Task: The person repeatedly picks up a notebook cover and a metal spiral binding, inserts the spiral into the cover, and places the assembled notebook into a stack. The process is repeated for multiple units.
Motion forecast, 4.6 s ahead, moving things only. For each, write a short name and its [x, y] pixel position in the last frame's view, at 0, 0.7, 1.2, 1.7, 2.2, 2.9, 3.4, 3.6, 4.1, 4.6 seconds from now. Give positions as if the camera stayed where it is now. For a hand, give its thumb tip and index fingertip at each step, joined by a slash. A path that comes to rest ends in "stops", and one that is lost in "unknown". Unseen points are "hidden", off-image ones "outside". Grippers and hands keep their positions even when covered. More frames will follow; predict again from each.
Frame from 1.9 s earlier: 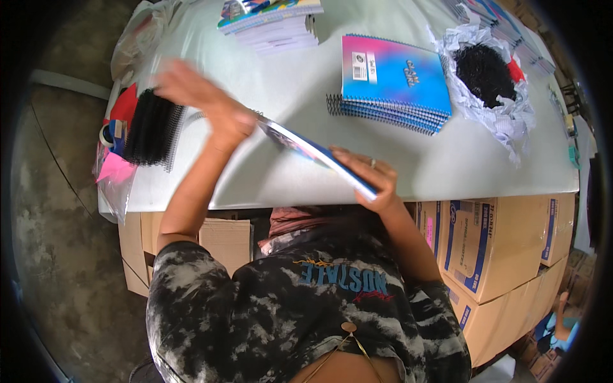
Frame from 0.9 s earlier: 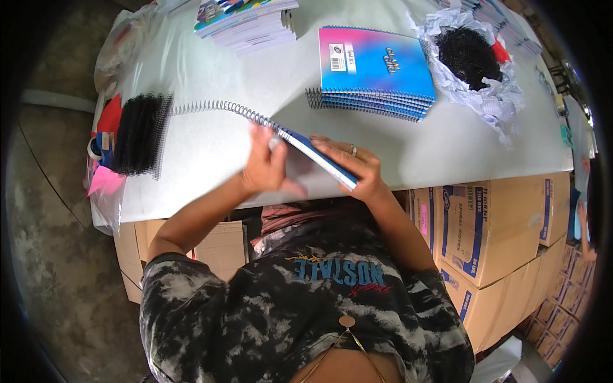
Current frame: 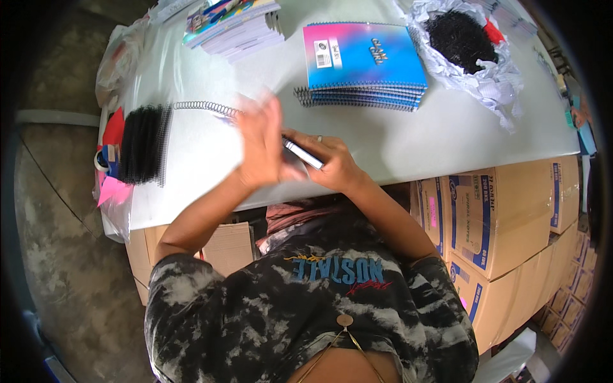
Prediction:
Glam Girl notebook: [287, 146] [263, 135] [270, 159] [231, 160] [305, 165] [365, 45] [371, 50] [371, 50] [369, 43] [369, 43]
black spiral coil: [222, 109] [236, 120] [260, 155] [296, 141] [333, 129] [355, 15] [370, 18] [368, 18] [371, 14] [371, 14]
left hand: [300, 185]/[260, 112] [312, 211]/[287, 149] [303, 196]/[264, 131] [191, 155]/[199, 131] [281, 120]/[278, 117] [316, 50]/[298, 32] [300, 57]/[303, 72] [306, 56]/[305, 80] [292, 66]/[300, 73] [287, 67]/[295, 71]
right hand: [298, 154]/[284, 134] [283, 158]/[276, 126] [268, 171]/[257, 138] [234, 179]/[221, 115] [301, 132]/[309, 121] [423, 69]/[422, 61] [410, 76]/[423, 70] [410, 75]/[420, 67] [425, 77]/[442, 67] unknown

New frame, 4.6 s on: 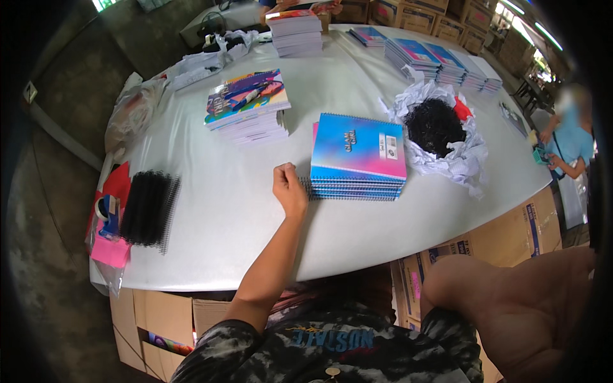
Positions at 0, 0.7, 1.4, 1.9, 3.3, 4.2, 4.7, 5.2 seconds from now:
Glam Girl notebook: [246, 95] [246, 95] [248, 95] [299, 224] [301, 225] [324, 209] stops
black spiral coil: hidden hidden hidden hidden [204, 233] [242, 243] [248, 203] [249, 189]
left hand: [288, 165]/[295, 169] [284, 168]/[292, 171] [255, 92]/[255, 87] [307, 261]/[308, 251] [203, 245]/[198, 230] [238, 256]/[239, 238] [243, 217]/[248, 213] [245, 192]/[246, 196]
right hand: [479, 354]/[511, 346] [476, 354]/[503, 354] [413, 223]/[423, 196] [328, 205]/[318, 200] [328, 236]/[321, 222] [348, 219]/[347, 201] [347, 217]/[346, 198] [344, 222]/[340, 204]

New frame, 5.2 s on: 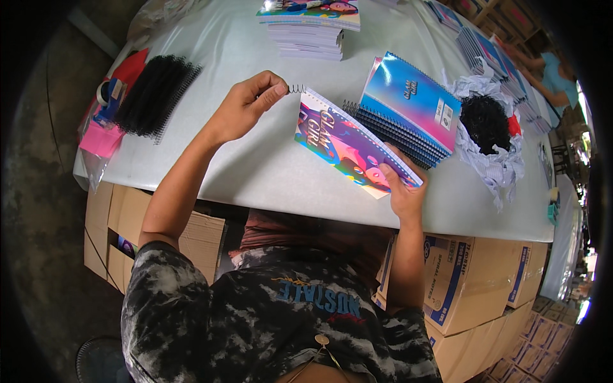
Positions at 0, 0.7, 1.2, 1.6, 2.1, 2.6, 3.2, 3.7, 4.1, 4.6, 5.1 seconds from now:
Glam Girl notebook: [352, 146] [352, 148] [338, 153] [311, 165] [314, 169] [318, 163] [323, 163] [320, 161] [310, 175] [318, 170] [288, 137]
black spiral coil: [290, 89] [283, 86] [285, 95] [251, 106] [245, 100] [255, 97] [243, 77] [261, 91] [272, 135] [263, 110] [266, 102]
left hand: [285, 90]/[282, 96] [300, 93]/[310, 80] [295, 115]/[305, 79] [282, 146]/[244, 79] [284, 178]/[260, 107] [286, 204]/[288, 143] [322, 103]/[296, 100] [325, 123]/[305, 62] [287, 167]/[246, 73] [287, 195]/[274, 124] [304, 234]/[324, 173]
right hand: [382, 166]/[385, 145] [379, 170]/[380, 152] [370, 177]/[367, 157] [344, 186]/[343, 166] [341, 189]/[341, 169] [340, 176]/[340, 161] [347, 167]/[347, 157] [345, 170]/[345, 153] [336, 185]/[328, 168] [329, 177]/[327, 152] [315, 179]/[316, 151]

